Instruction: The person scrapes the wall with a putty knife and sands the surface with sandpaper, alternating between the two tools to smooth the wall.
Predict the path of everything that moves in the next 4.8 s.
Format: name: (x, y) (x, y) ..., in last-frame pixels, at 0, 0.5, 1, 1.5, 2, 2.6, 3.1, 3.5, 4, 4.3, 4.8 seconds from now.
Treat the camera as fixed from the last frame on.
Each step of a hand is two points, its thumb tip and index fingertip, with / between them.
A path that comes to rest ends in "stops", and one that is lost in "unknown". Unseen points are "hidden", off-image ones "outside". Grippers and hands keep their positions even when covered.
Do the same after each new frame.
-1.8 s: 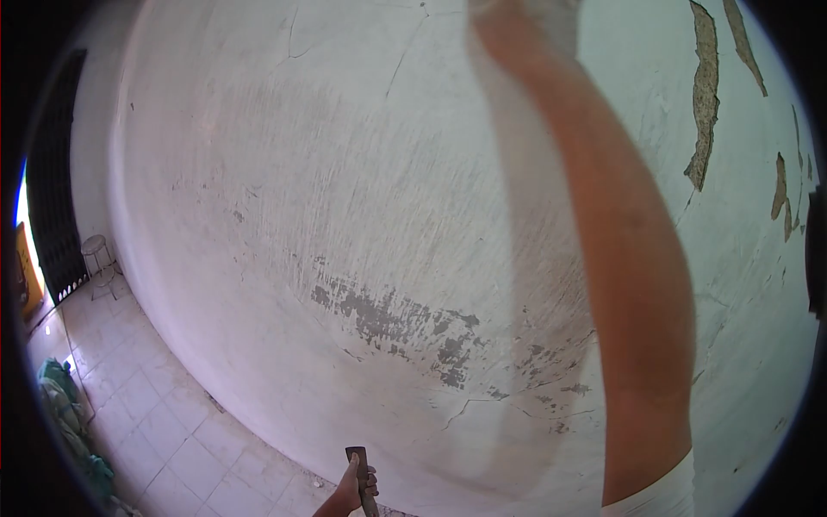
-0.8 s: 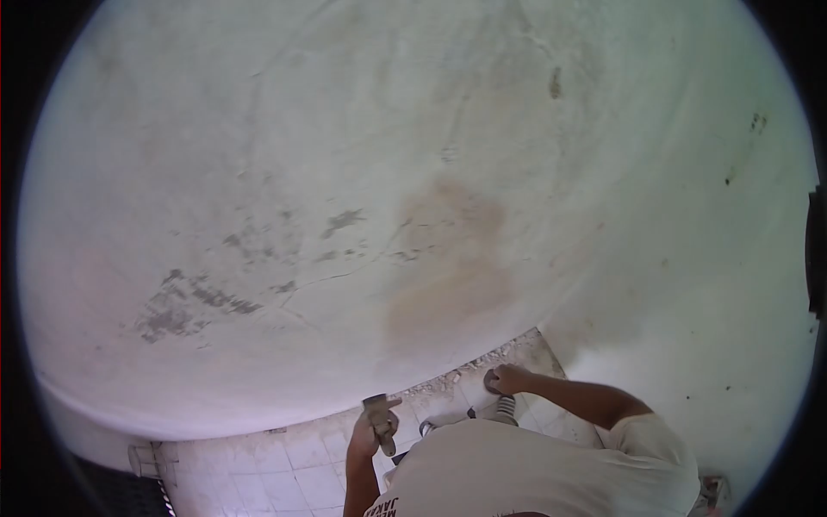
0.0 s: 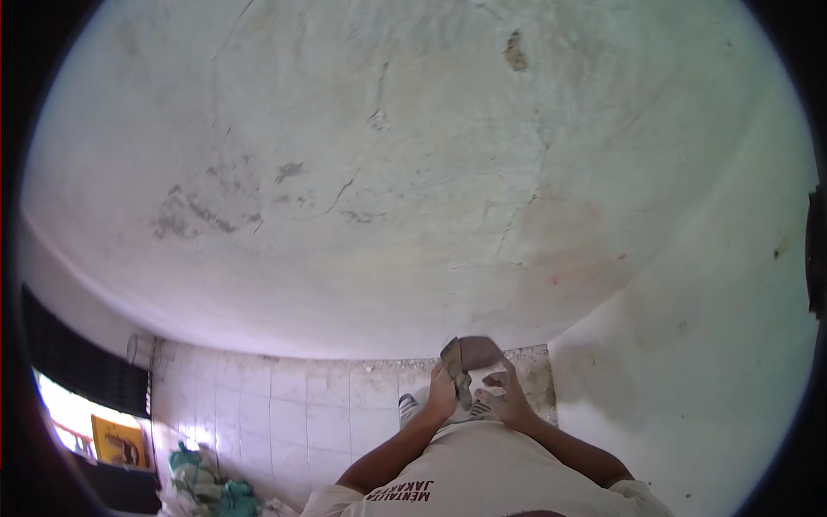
putty knife: (457, 372) (444, 376) (460, 320) (417, 228) (380, 212) (387, 202) (391, 205) (382, 205) (366, 229) (411, 241) (462, 262)
folded brown sandpaper: (479, 352) (447, 347) (345, 339) (194, 291) (188, 271) (168, 271) (181, 243) (105, 171) (187, 84) (194, 23) (347, 216)
left hand: (454, 361)/(462, 359) (426, 363)/(432, 353) (339, 341)/(339, 333) (201, 290)/(193, 289) (195, 268)/(182, 269) (167, 268)/(160, 271) (198, 240)/(170, 243) (128, 156)/(99, 161) (228, 116)/(179, 70) (237, 43)/(189, 1) (379, 232)/(346, 197)
right hand: (478, 395)/(499, 359) (457, 406)/(459, 396) (469, 354)/(468, 337) (393, 274)/(413, 237) (363, 243)/(382, 224) (381, 223)/(385, 226) (374, 227)/(392, 228) (363, 227)/(380, 234) (344, 255)/(359, 261) (391, 264)/(393, 273) (458, 285)/(448, 297)

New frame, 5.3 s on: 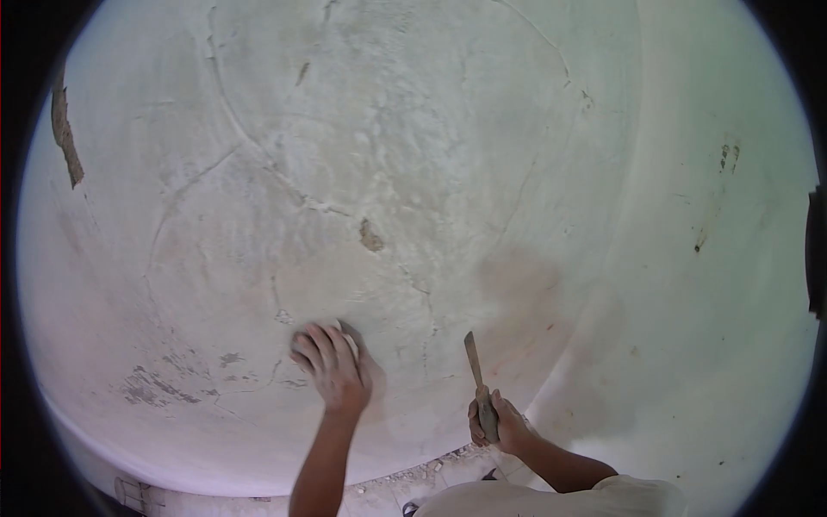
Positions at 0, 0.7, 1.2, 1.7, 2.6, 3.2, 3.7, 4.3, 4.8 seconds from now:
putty knife: (481, 388) (560, 370) (474, 418) (447, 428) (405, 471) (314, 487) (295, 486) (309, 477) (305, 461)
folded brown sandpaper: (326, 346) (488, 336) (498, 447) (488, 440) (423, 320) (121, 64) hidden hidden hidden
left hand: (354, 350)/(324, 325) (502, 356)/(508, 327) (486, 435)/(496, 423) (471, 434)/(477, 431) (409, 463)/(375, 445) (315, 488)/(299, 470) (296, 489)/(286, 472) (310, 481)/(302, 465) (297, 474)/(294, 458)
right hand: (500, 388)/(473, 415) (570, 371)/(548, 392) (495, 430)/(480, 428) (498, 432)/(484, 435) (443, 327)/(390, 306) (134, 62)/(105, 47) unknown

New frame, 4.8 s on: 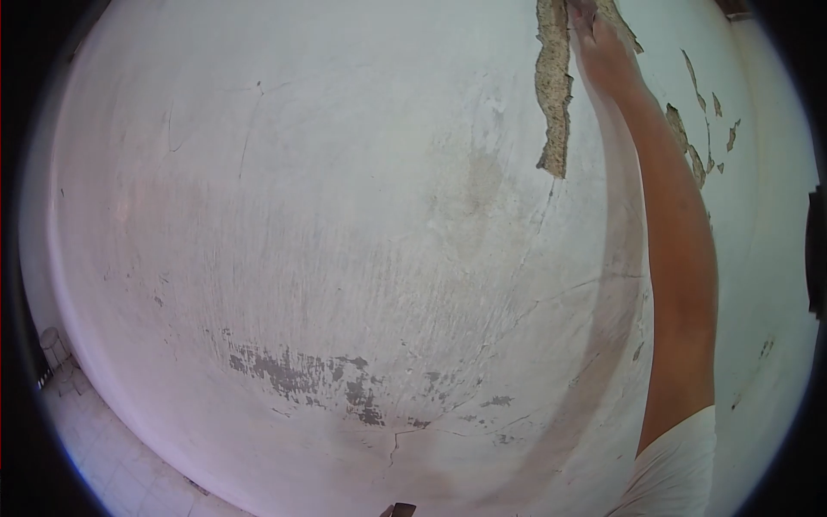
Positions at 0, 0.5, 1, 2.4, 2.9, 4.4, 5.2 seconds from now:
putty knife: (403, 511) outside outside (376, 516) outside (565, 458) (544, 457)
folded brown sandpaper: (584, 13) (553, 52) (499, 123) hidden hidden (683, 428) (671, 396)
left hand: outside/(381, 504) outside/(374, 504) outside outside outside (559, 433)/(561, 456) (544, 434)/(540, 457)
right hand: (574, 14)/outside outside (509, 139)/(497, 97) outside (476, 66)/(485, 40) (679, 439)/(688, 425) (662, 406)/(674, 388)

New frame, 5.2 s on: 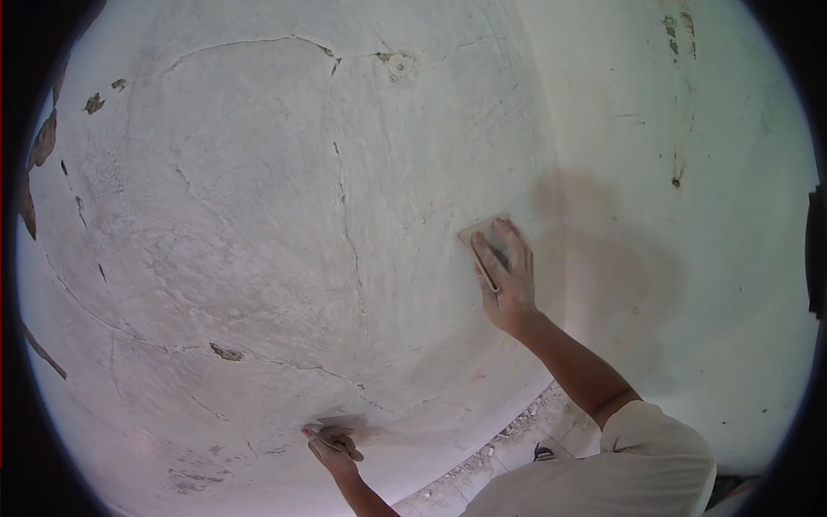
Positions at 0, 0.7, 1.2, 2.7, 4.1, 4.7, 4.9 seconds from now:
putty knife: (336, 442) (391, 469) (423, 499) (559, 211) (533, 207) (533, 208) (568, 215)
folded brown sandpaper: (488, 248) (441, 423) (417, 467) (471, 419) (474, 415) (482, 409) (482, 410)
left hand: (302, 431)/(341, 437) (384, 445)/(395, 430) (400, 481)/(412, 481) (452, 432)/(460, 416) (460, 425)/(462, 412) (466, 418)/(470, 406) (466, 420)/(470, 408)
right hand: (484, 270)/(476, 237) (451, 435)/(430, 422) (463, 503)/(459, 490) (628, 226)/(573, 199) (602, 212)/(553, 217) (599, 207)/(548, 216) (626, 216)/(576, 223)

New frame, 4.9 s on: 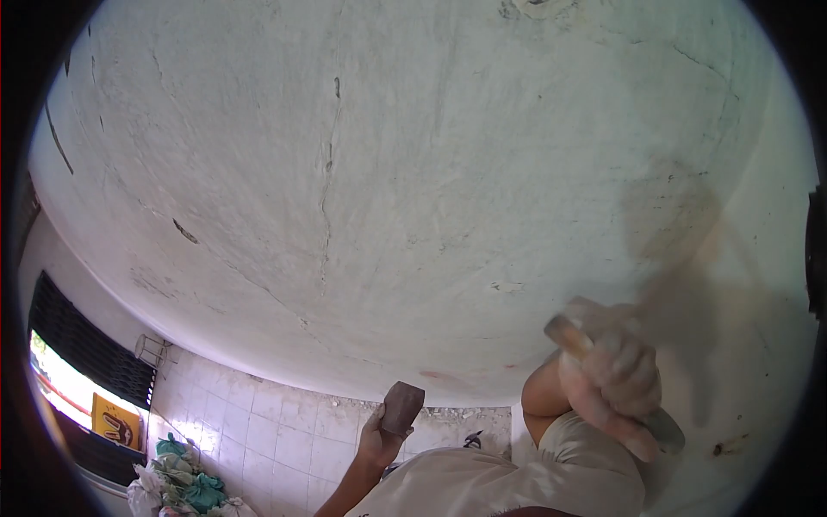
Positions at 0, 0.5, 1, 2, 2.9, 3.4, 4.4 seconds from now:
putty knife: (610, 379) (601, 344) (582, 349) (404, 407) (363, 402) (295, 342) (299, 336)
folded brown sandpaper: (402, 408) (409, 408) (405, 410) (415, 441) (405, 431) (599, 388) (467, 330)
left hand: (381, 406)/(396, 397) (387, 404)/(403, 398) (386, 406)/(402, 401) (398, 428)/(400, 431) (362, 431)/(367, 424) (280, 370)/(297, 368) (275, 335)/(292, 356)
right hand: (646, 449)/(607, 396) (654, 413)/(607, 366) (622, 431)/(573, 374) (409, 442)/(402, 409) (404, 443)/(396, 429) (574, 373)/(591, 335) (465, 333)/(479, 302)

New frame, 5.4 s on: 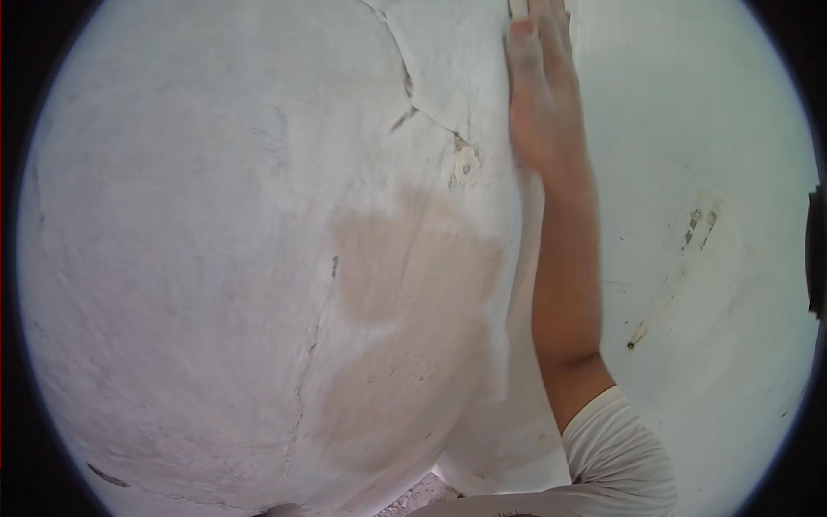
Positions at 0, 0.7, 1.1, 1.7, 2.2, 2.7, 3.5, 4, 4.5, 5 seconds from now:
putty knife: hidden hidden outside outside outside outside outside outside (449, 492) (541, 437)
folded brown sandpaper: (527, 16) outside outside (573, 66) (580, 147) (608, 175) (566, 269) (469, 476) (495, 489) (536, 473)
left hand: outside outside outside outside outside outside outside outside/(387, 507) (455, 506)/(454, 486) (527, 466)/(528, 461)
right hand: (511, 23)/outside outside outside (583, 23)/(590, 37) (565, 155)/(576, 150) (591, 193)/(587, 173) (568, 283)/(559, 263) (466, 483)/(461, 477) (494, 487)/(499, 472) (541, 458)/(536, 457)

